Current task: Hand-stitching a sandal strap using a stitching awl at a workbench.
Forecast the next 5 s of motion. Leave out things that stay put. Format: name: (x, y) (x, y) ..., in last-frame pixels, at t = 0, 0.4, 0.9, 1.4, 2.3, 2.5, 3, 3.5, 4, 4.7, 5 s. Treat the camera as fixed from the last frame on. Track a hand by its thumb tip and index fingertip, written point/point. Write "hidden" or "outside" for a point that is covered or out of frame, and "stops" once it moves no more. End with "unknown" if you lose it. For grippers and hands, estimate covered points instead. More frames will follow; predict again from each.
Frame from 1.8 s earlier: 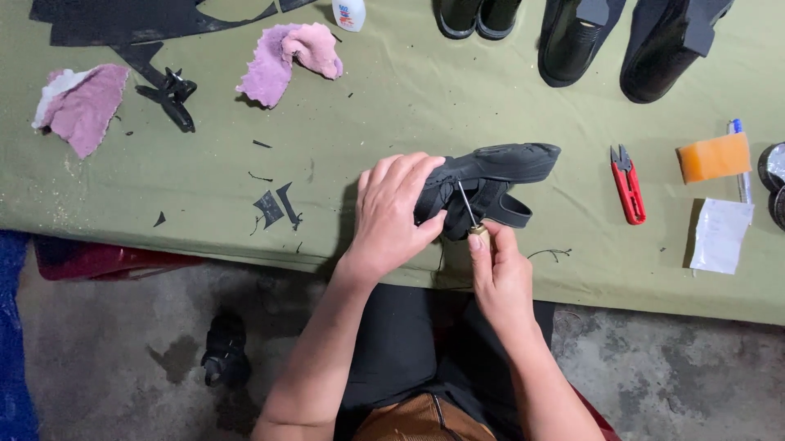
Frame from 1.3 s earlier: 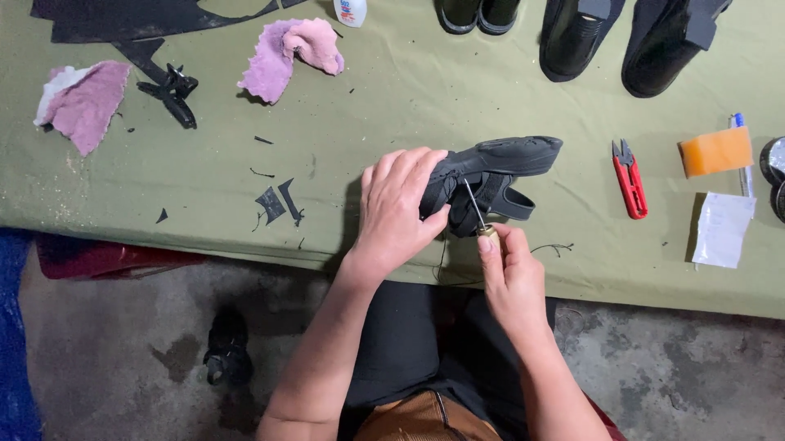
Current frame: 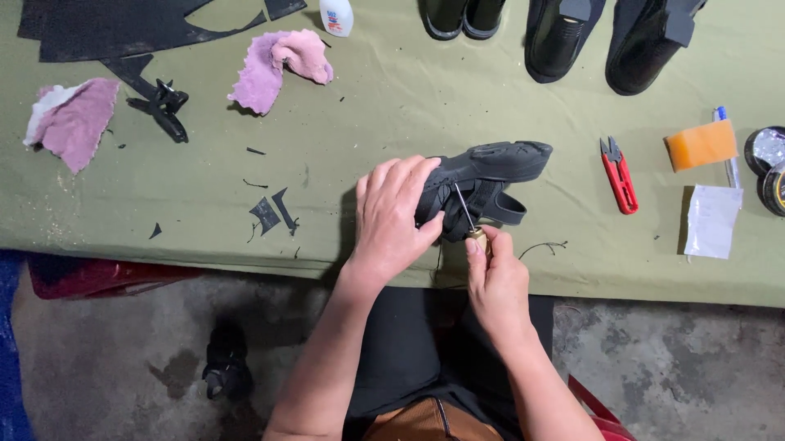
black strapped sandal: (476, 181) (476, 180) (475, 180) (475, 176) (473, 175) (475, 175) (474, 174) (476, 174) (475, 176) (469, 167) (464, 168)
wooden-handled stitching awl: (476, 234) (475, 234) (473, 233) (472, 228) (471, 225) (471, 223) (478, 228) (482, 228) (474, 224) (470, 212) (471, 211)
right hand: (473, 244)/(479, 234) (472, 244)/(479, 233) (473, 242)/(476, 232) (470, 237)/(477, 228) (475, 229)/(466, 229) (474, 228)/(465, 226) (476, 237)/(483, 228) (475, 238)/(488, 228) (474, 233)/(471, 226) (464, 224)/(477, 209) (464, 221)/(478, 206)

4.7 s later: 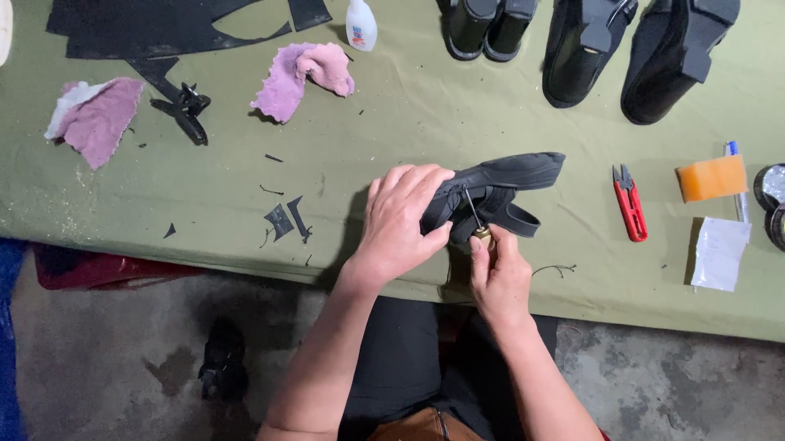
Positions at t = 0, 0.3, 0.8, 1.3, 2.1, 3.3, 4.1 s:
right hand: (475, 244)/(489, 229) (475, 240)/(489, 226) (479, 239)/(472, 233) (475, 242)/(480, 233) (471, 240)/(490, 234) (478, 253)/(483, 243) (480, 257)/(496, 243)

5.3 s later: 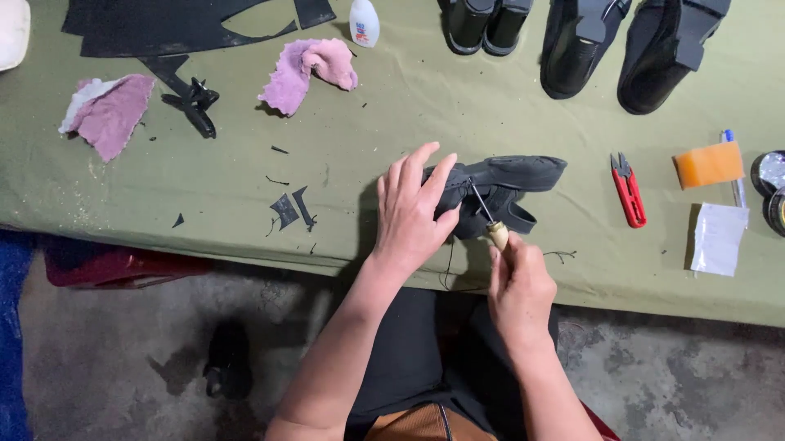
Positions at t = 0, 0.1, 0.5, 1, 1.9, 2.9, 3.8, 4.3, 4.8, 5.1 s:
black strapped sandal: (489, 187) (490, 186) (490, 184) (490, 182) (489, 176) (490, 179) (487, 178) (487, 170) (487, 162) (487, 163)
wooden-handled stitching awl: (495, 229) (493, 228) (485, 231) (496, 225) (501, 216) (500, 231) (495, 226) (491, 216) (491, 211) (486, 209)
left hand: (455, 203)/(452, 159) (455, 199)/(452, 158) (454, 194)/(452, 159) (455, 192)/(456, 158) (455, 186)/(453, 154) (460, 190)/(451, 158) (459, 190)/(452, 158) (459, 186)/(453, 154) (456, 181)/(454, 150) (453, 181)/(451, 150)
right hand: (492, 251)/(509, 241) (488, 251)/(504, 243) (503, 251)/(477, 247) (491, 248)/(506, 233) (499, 239)/(514, 226) (505, 246)/(504, 231) (502, 242)/(495, 232) (491, 232)/(495, 219) (488, 228)/(503, 211) (486, 223)/(493, 208)

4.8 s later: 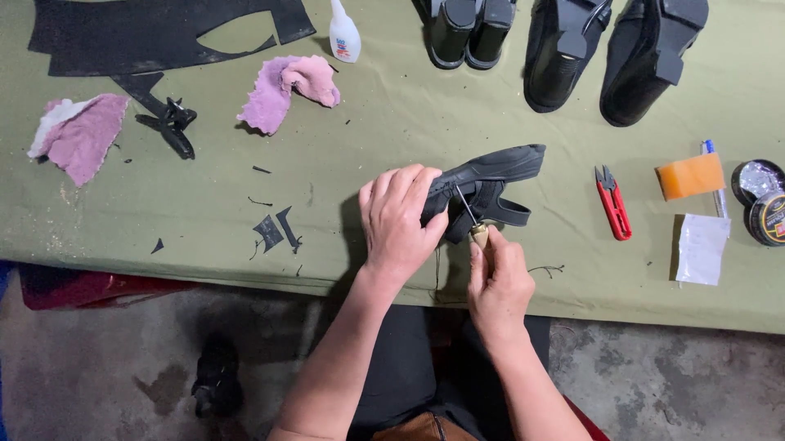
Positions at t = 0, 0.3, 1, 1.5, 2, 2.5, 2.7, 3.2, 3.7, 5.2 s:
black strapped sandal: (472, 185) (473, 186) (472, 185) (472, 201) (472, 199) (471, 196) (471, 199) (472, 196) (472, 197) (472, 206)
right hand: (476, 248)/(491, 231) (474, 243)/(481, 227) (472, 246)/(485, 230) (485, 250)/(474, 242) (469, 251)/(479, 235) (472, 251)/(470, 238) (478, 249)/(468, 243) (474, 251)/(477, 237) (467, 253)/(476, 237) (473, 260)/(469, 246)

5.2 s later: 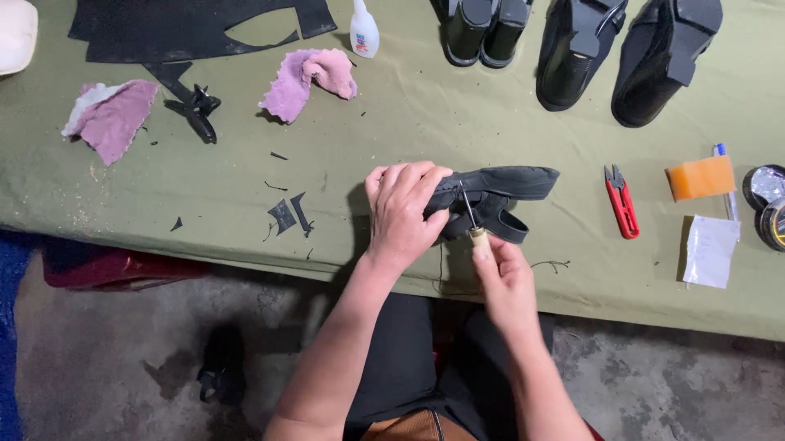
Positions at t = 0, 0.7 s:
right hand: (480, 250)/(476, 237) (490, 248)/(466, 251)

